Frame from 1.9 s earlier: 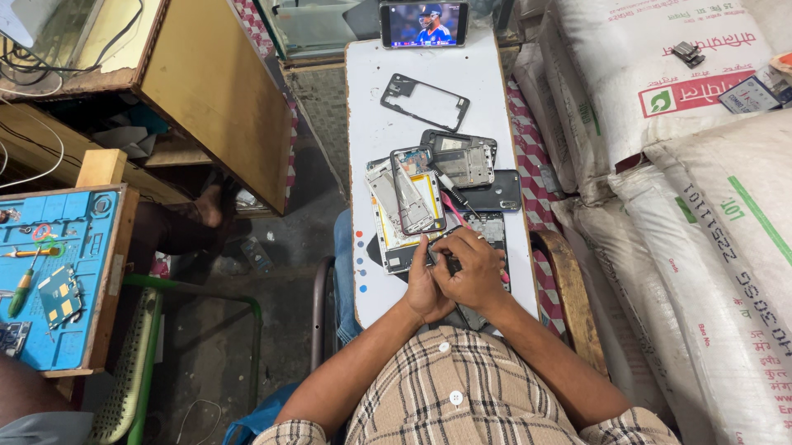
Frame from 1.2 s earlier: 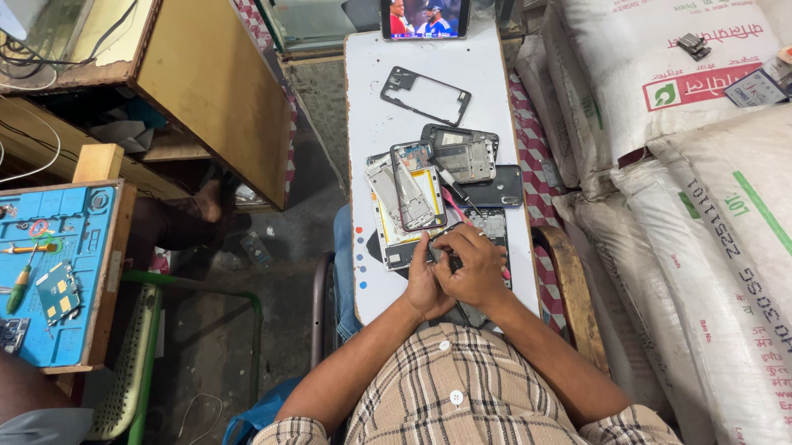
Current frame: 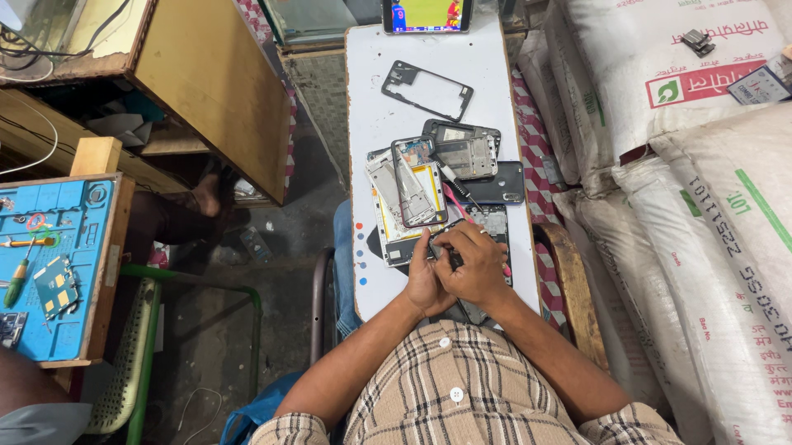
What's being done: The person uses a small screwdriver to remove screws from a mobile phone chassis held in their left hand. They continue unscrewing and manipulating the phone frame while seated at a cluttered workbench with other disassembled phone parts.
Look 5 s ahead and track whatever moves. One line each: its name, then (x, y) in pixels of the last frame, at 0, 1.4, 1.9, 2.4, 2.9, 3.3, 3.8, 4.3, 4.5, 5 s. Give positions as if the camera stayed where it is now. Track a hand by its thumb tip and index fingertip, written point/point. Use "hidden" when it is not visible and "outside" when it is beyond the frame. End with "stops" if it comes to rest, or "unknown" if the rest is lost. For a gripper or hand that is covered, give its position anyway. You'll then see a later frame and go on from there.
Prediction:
grey phone chassis with black edges: (459, 274) (470, 263) (480, 265) (482, 265) (482, 265) (485, 268) stops
left hand: (424, 228)/(481, 230) (419, 222)/(479, 216) (433, 232)/(485, 227) (435, 233)/(484, 227) (430, 231)/(490, 228) (438, 230)/(487, 230) stops
right hand: (444, 253)/(439, 242) (501, 250)/(496, 243) (468, 262)/(468, 248) (463, 253)/(464, 242) (456, 249)/(458, 241) (448, 259)/(450, 249) (447, 264)/(445, 252) (454, 250)/(457, 244) (451, 260)/(452, 251) (452, 263)/(451, 255)

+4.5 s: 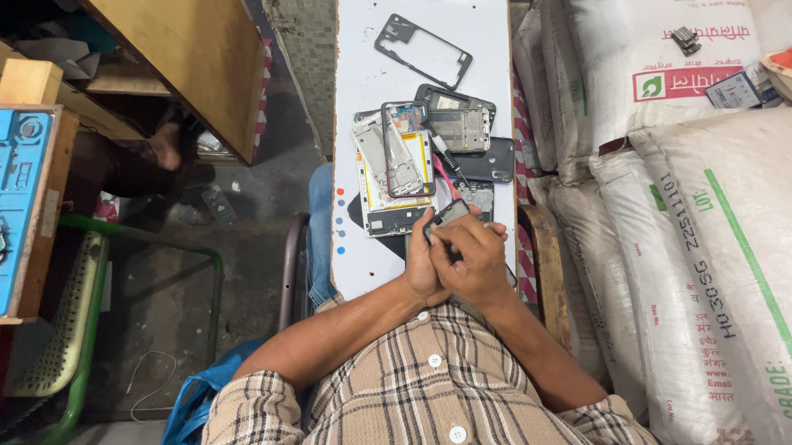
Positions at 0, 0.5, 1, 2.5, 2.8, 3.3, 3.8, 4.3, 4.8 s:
right hand: (434, 240)/(437, 231) (436, 242)/(436, 234) (435, 240)/(437, 231) (448, 240)/(451, 233) (452, 227)/(455, 218) (449, 229)/(454, 220) (450, 241)/(453, 234) (451, 224)/(455, 217) (454, 225)/(460, 219)

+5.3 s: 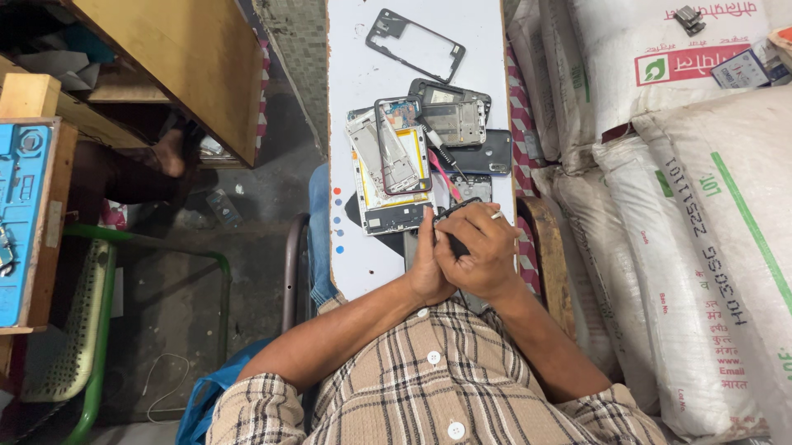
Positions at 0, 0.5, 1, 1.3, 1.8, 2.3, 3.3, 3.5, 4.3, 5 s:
left hand: (422, 208)/(491, 210) (428, 210)/(480, 226) (427, 209)/(489, 215) (427, 209)/(486, 219) (428, 209)/(483, 221) (429, 209)/(482, 223) (431, 210)/(481, 221) (430, 210)/(480, 221) (430, 209)/(482, 220) (425, 204)/(490, 207)

